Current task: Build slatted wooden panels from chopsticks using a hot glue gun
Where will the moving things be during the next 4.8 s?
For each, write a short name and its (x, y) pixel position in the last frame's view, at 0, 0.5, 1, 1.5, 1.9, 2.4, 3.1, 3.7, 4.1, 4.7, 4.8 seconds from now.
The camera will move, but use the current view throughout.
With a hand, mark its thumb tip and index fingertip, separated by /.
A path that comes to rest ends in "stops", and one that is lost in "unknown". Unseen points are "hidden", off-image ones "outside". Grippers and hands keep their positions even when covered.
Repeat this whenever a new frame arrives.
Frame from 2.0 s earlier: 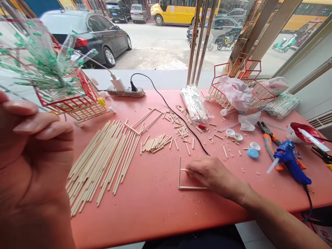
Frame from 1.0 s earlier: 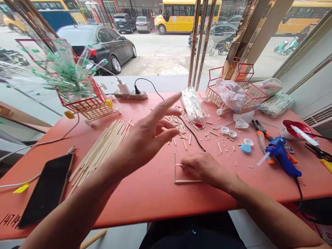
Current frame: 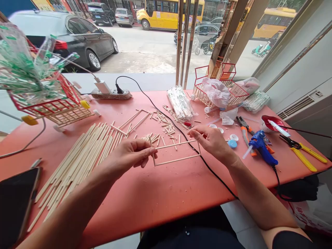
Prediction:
rectangular chopstick frame: (176, 152) (168, 157) (165, 156) (165, 158) (167, 158) (167, 161) stops
left hand: (162, 149)/(156, 158) (153, 153)/(147, 162) (148, 152)/(145, 161) (146, 156)/(141, 162) (149, 158)/(143, 163) (148, 162)/(141, 164) (137, 153)/(133, 159) (142, 161)/(146, 159) (130, 147)/(126, 153) (101, 125)/(93, 131) (99, 125)/(89, 129)
right hand: (188, 131)/(187, 138) (183, 141)/(186, 150) (181, 139)/(184, 148) (181, 145)/(184, 152) (182, 144)/(185, 152) (183, 149)/(188, 156) (183, 149)/(194, 154) stops

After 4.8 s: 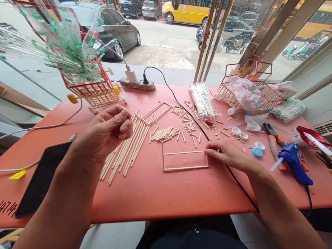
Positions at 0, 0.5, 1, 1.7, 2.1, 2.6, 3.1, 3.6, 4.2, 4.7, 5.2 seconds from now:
short chopstick piece: (155, 129) (155, 129) (155, 129) (155, 129) (155, 129) (155, 129) (152, 132) (152, 132) (158, 135) (164, 140) (170, 155)
left hand: (135, 113)/(125, 116) (137, 113)/(135, 122) (148, 131)/(148, 134) (146, 137)/(145, 142) (146, 131)/(147, 134) (148, 130)/(157, 129) (150, 129)/(154, 133) (147, 133)/(150, 139) (158, 133)/(161, 135) (167, 140)/(167, 135) (175, 152)/(172, 149)
right hand: (205, 151)/(212, 158) (205, 151)/(214, 158) (203, 152)/(210, 159) (204, 150)/(211, 158) (207, 147)/(213, 156) (214, 142)/(216, 147) stops

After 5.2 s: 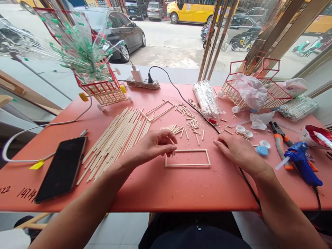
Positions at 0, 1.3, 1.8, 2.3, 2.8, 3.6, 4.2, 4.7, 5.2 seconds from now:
short chopstick piece: (173, 150) (176, 157) (177, 159) stops
left hand: (178, 148)/(175, 145) (173, 147)/(173, 148) (171, 155)/(170, 163) (178, 158)/(176, 168) (176, 153)/(179, 157) (175, 162)/(173, 166) (172, 163)/(172, 166) (173, 164)/(173, 167) (174, 165)/(173, 166)
right hand: (216, 140)/(218, 145) (186, 163)/(185, 162) (188, 162)/(189, 166) (189, 162)/(191, 166) (189, 162)/(192, 166) (182, 178)/(181, 167) (186, 173)/(185, 168) (191, 172)/(187, 148) (189, 196)/(190, 157)

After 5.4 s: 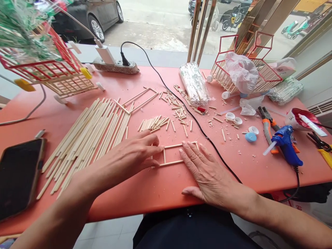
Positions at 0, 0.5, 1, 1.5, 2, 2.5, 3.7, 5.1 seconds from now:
left hand: (161, 160)/(160, 161) (159, 159)/(161, 155) (161, 168)/(165, 140) (166, 180)/(161, 150) (167, 186)/(157, 150) (169, 185)/(160, 151) unknown
right hand: (181, 190)/(179, 152) (186, 183)/(187, 146) (188, 181)/(189, 145) (187, 181)/(187, 145) (186, 182)/(190, 144) (183, 183)/(185, 147) (190, 185)/(195, 151) (182, 144)/(179, 147)

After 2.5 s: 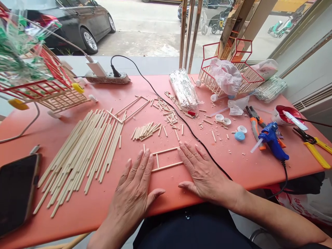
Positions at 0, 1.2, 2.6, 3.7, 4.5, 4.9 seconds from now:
right hand: (177, 185)/(177, 150) (184, 187)/(186, 153) (173, 148)/(170, 151) (167, 182)/(161, 155) (166, 190)/(162, 156) (168, 193)/(161, 156)

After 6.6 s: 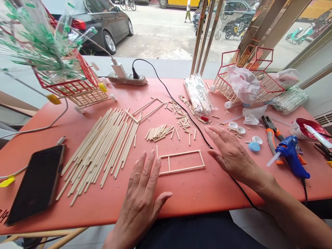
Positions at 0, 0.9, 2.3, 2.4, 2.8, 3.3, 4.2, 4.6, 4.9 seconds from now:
short chopstick piece: (135, 140) (135, 140) (135, 141) (135, 140) (134, 136) (133, 137) (180, 146) (183, 149) (185, 149)
left hand: (167, 186)/(160, 160) (144, 183)/(153, 171) (133, 137)/(133, 140) (133, 137)/(133, 141) (132, 136)/(134, 138) (128, 137)/(127, 142) (176, 144)/(178, 150) (179, 147)/(181, 152) (181, 148)/(186, 153)
right hand: (207, 151)/(203, 127) (213, 139)/(209, 132) (211, 139)/(206, 136) (211, 139)/(206, 136) (212, 139)/(207, 139) (211, 141)/(206, 140) (188, 148)/(187, 148) (189, 148)/(189, 152) (190, 150)/(191, 153)

